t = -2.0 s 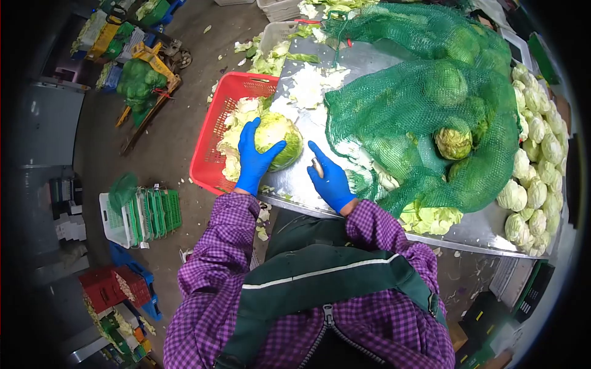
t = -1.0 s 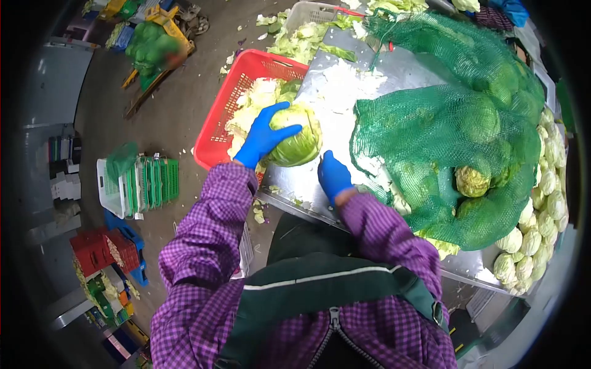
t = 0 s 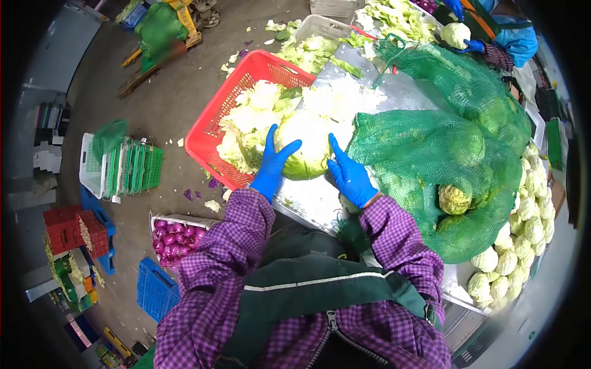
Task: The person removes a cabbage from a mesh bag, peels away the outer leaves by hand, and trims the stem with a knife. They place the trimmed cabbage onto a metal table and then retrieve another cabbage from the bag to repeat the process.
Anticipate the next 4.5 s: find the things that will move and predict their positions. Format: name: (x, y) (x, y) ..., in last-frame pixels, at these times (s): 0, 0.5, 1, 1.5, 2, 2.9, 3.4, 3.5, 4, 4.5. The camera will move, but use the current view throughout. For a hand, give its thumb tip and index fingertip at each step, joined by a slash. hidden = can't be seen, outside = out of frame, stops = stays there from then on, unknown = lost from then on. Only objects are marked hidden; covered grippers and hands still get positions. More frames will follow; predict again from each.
cabbage head: (303, 149) (310, 146) (309, 148) (308, 145) (304, 134) (307, 138) (312, 127) (313, 125) (305, 138) (306, 134)
curved knife: (331, 148) (349, 131) (338, 119) (327, 107) (328, 108) (330, 110) (321, 110) (325, 100) (369, 126) (326, 110)
left hand: (300, 144)/(278, 126) (306, 142)/(283, 122) (306, 150)/(294, 117) (307, 151)/(287, 119) (303, 138)/(278, 119) (284, 127)/(266, 110) (324, 142)/(290, 105) (324, 140)/(292, 102) (316, 150)/(277, 119) (316, 156)/(283, 113)
right hand: (330, 161)/(335, 134) (344, 140)/(353, 121) (339, 131)/(345, 114) (329, 117)/(330, 102) (341, 133)/(344, 109) (334, 134)/(337, 120) (331, 127)/(334, 108) (333, 117)/(336, 101) (359, 138)/(368, 125) (323, 123)/(325, 102)

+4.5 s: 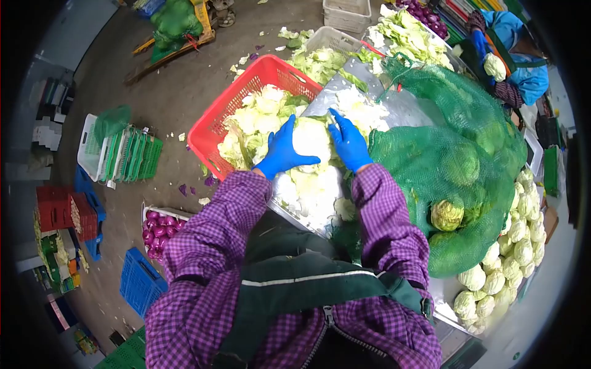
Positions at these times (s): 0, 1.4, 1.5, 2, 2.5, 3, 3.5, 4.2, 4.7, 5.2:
cabbage head: (309, 139) (318, 142) (315, 143) (293, 156) (301, 163) (299, 164) (297, 157) (293, 153) (267, 156) (264, 155)
curved knife: (331, 118) (346, 114) (344, 121) (331, 130) (326, 133) (327, 120) (331, 129) (321, 141) (321, 144) (300, 116)
left hand: (317, 161)/(290, 116) (323, 160)/(309, 120) (321, 162)/(308, 122) (304, 173)/(282, 135) (303, 186)/(302, 142) (304, 188)/(291, 138) (305, 178)/(284, 130) (298, 174)/(283, 131) (257, 164)/(251, 139) (250, 152)/(255, 139)
right hand: (327, 130)/(331, 111) (331, 136)/(344, 130) (329, 139)/(343, 131) (315, 149)/(333, 125) (320, 141)/(328, 134) (324, 144)/(329, 144) (317, 150)/(332, 136) (312, 151)/(320, 140) (308, 158)/(326, 136) (295, 146)/(298, 136)

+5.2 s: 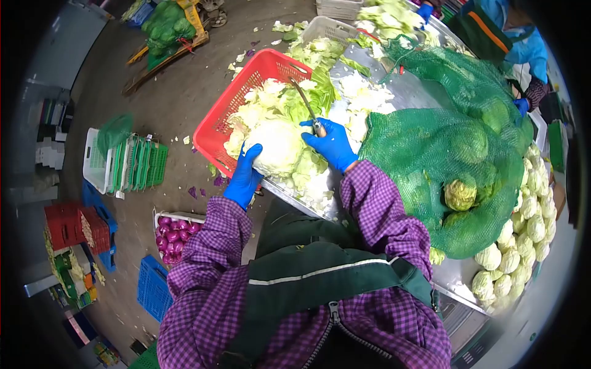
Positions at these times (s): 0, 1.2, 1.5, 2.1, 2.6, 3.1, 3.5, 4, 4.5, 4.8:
cabbage head: (274, 148) (335, 103) (337, 101) (328, 103) (313, 133) (314, 136) (292, 144) (278, 147) (296, 128) (297, 131)
curved knife: (307, 105) (354, 124) (348, 112) (347, 103) (337, 154) (328, 152) (325, 123) (293, 134) (324, 123) (321, 127)
left hand: (260, 145)/(263, 133) (339, 121)/(327, 82) (336, 121)/(330, 79) (331, 125)/(319, 83) (316, 152)/(298, 110) (318, 155)/(302, 114) (299, 165)/(276, 127) (283, 155)/(260, 140) (260, 135)/(257, 126) (295, 120)/(275, 117)
right hand: (305, 136)/(307, 126) (349, 131)/(353, 123) (348, 129)/(350, 127) (342, 121)/(344, 114) (330, 159)/(336, 141) (331, 159)/(334, 148) (321, 140)/(318, 137) (302, 149)/(302, 126) (326, 137)/(324, 129) (321, 144)/(325, 132)

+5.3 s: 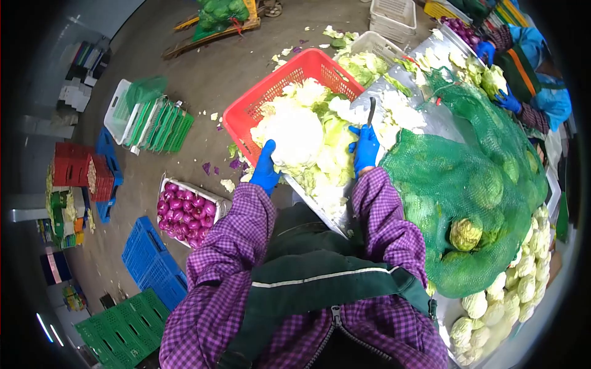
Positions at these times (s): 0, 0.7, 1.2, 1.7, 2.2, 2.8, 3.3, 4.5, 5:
cabbage head: (294, 137) (303, 133) (296, 128) (331, 159) (328, 150) (326, 158) (331, 164) (295, 147) (308, 140)
curved knife: (370, 114) (369, 125) (375, 120) (352, 150) (352, 141) (351, 143) (363, 129) (372, 109) (324, 123)
left hand: (273, 140)/(282, 134) (276, 134)/(291, 125) (271, 130)/(282, 119) (329, 163)/(323, 133) (336, 169)/(302, 134) (329, 181)/(310, 136) (325, 187)/(316, 139) (305, 159)/(272, 134) (314, 151)/(283, 129)
right hand: (363, 127)/(360, 124) (348, 143)/(351, 146) (359, 141)/(367, 131) (350, 168)/(356, 144) (353, 164)/(357, 139) (352, 155)/(355, 134) (363, 143)/(359, 142) (352, 129)/(356, 132) (316, 156)/(334, 130)

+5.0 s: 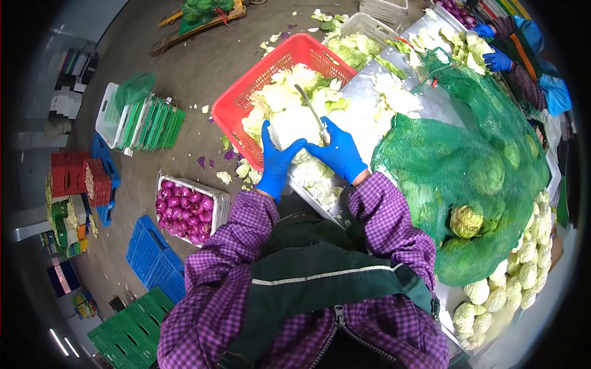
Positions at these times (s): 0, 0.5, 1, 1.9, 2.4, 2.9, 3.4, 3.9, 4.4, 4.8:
cabbage head: (297, 131) (303, 138) (294, 136) (279, 115) (285, 96) (304, 95) (306, 100) (307, 104) (299, 96) (292, 99)
curved knife: (313, 113) (351, 123) (354, 96) (309, 81) (319, 85) (300, 92) (318, 110) (377, 94) (321, 95) (347, 80)
left hand: (304, 143)/(270, 122) (311, 157)/(277, 121) (291, 146)/(272, 121) (261, 116)/(270, 102) (255, 90)/(287, 85) (284, 85)/(307, 87) (287, 94)/(304, 96) (274, 92)/(301, 92) (266, 91)/(294, 87) (257, 93)/(291, 87)
right hand: (306, 148)/(324, 119) (342, 135)/(346, 121) (345, 119)/(344, 118) (305, 114)/(312, 100) (301, 110)/(316, 99) (289, 117)/(318, 81) (303, 119)/(334, 88) (350, 112)/(345, 101) (319, 107)/(338, 81) (319, 105)/(345, 82)

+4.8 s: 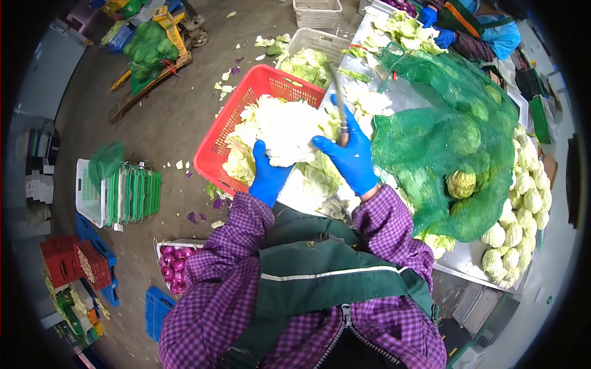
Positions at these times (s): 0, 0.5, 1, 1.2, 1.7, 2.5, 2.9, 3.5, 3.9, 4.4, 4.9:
cabbage head: (287, 133) (279, 136) (281, 139) (290, 144) (294, 140) (286, 140) (283, 142) (293, 158) (294, 144) (303, 150) (298, 158)
curved knife: (340, 103) (339, 98) (366, 103) (335, 120) (347, 103) (358, 104) (355, 117) (339, 137) (328, 144) (299, 152) (368, 106)
left hand: (254, 137)/(281, 121) (232, 139)/(269, 116) (234, 142)/(275, 121) (235, 130)/(275, 118) (248, 131)/(288, 122) (256, 136)/(287, 123) (294, 152)/(299, 134) (269, 156)/(288, 143) (265, 137)/(291, 133) (283, 137)/(303, 138) (273, 156)/(288, 147)
right hand: (323, 133)/(337, 106) (322, 138)/(336, 102) (344, 121)/(334, 115) (324, 147)/(322, 133) (325, 130)/(324, 122) (336, 133)/(339, 131) (336, 142)/(343, 123) (326, 146)/(323, 151) (322, 154)/(327, 129) (314, 166)/(313, 134) (363, 122)/(357, 122)

